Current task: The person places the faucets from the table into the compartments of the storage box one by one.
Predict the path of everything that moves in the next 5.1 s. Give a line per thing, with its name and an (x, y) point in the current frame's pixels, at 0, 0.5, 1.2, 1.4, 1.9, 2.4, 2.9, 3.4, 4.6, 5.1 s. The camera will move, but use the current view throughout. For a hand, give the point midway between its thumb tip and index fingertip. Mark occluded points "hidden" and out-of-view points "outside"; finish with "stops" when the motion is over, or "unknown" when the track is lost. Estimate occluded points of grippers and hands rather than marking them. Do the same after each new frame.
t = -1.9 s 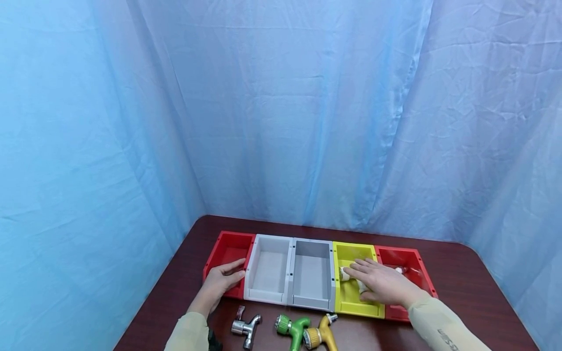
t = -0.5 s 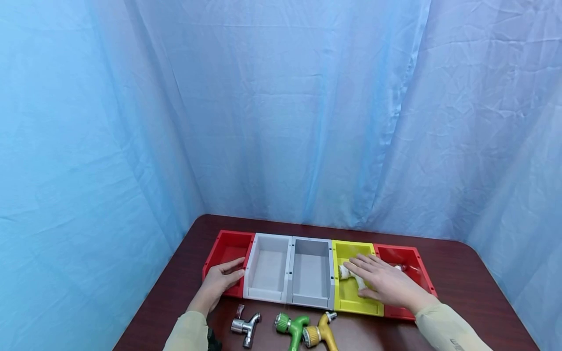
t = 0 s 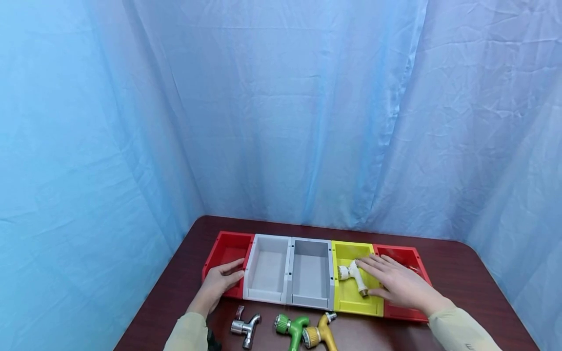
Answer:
left hand: (245, 264) (245, 264) (245, 264) (245, 264) (245, 264) (245, 265) (244, 266) (259, 270) (321, 332) (334, 347)
right hand: (362, 279) (383, 270) (407, 262) (412, 264) (422, 268) (423, 274) stops

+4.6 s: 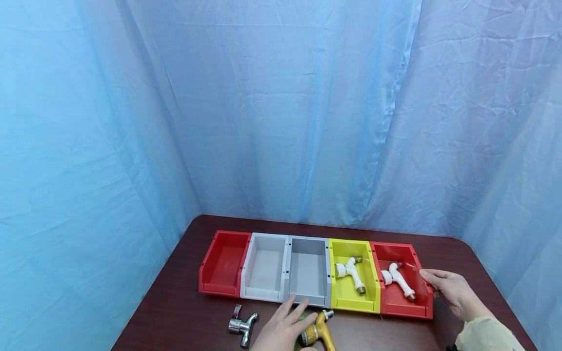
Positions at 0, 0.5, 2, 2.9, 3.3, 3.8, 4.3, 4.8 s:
yellow faucet: (320, 331) (320, 331) (326, 334) (328, 335) (328, 334) (332, 333) (335, 328) (333, 320)
left hand: (318, 330) (331, 345) (344, 347) (341, 350) (340, 350) outside outside (344, 344)

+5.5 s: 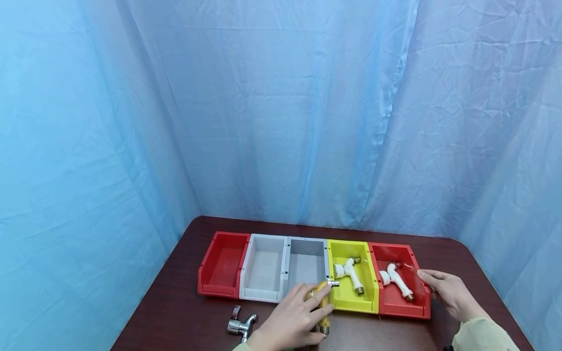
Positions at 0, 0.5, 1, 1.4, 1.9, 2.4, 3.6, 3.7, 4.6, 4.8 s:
yellow faucet: (322, 300) (315, 289) (312, 281) (310, 277) (308, 272) (307, 269) (310, 269) stops
left hand: (332, 321) (325, 309) (321, 299) (319, 296) (317, 289) (316, 284) stops

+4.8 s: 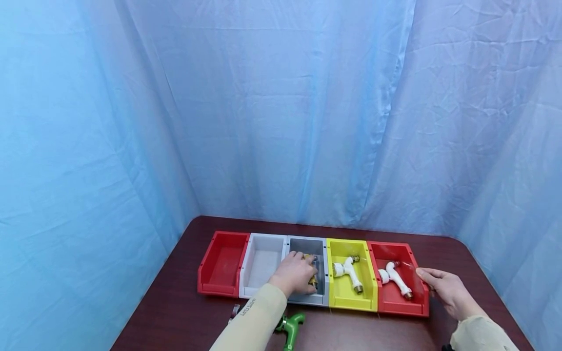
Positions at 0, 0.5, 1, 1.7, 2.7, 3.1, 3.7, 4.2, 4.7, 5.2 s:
left hand: (319, 281) (318, 282) (320, 283) (317, 283) (313, 294) (308, 297) (309, 308) (311, 322) (309, 335) (306, 343)

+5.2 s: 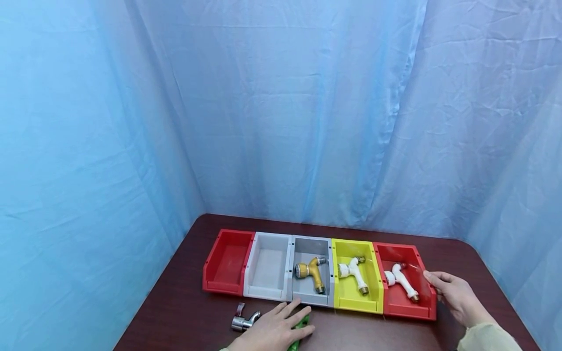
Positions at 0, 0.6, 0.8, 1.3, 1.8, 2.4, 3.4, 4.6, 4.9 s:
green faucet: (297, 327) (297, 327) (297, 327) (297, 328) (295, 328) (296, 328) (299, 324) (286, 290) (282, 282)
left hand: (310, 344) (309, 346) (309, 349) (306, 350) (304, 346) (304, 347) (308, 343) (297, 310) (293, 300)

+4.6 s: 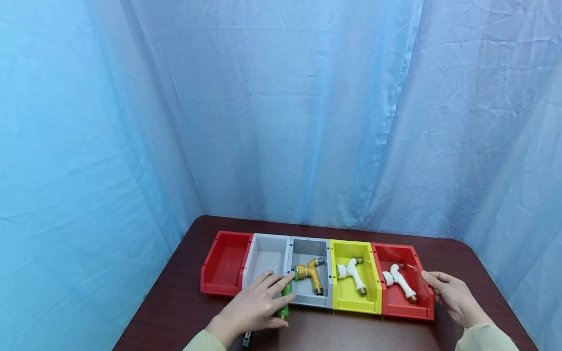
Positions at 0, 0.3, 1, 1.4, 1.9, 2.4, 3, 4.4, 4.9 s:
green faucet: (284, 292) (280, 283) (273, 267) (271, 262) (271, 262) (270, 263) (271, 264) (273, 269) (274, 270)
left hand: (295, 311) (291, 301) (283, 281) (281, 274) (281, 272) (280, 271) (281, 273) (283, 279) (284, 277)

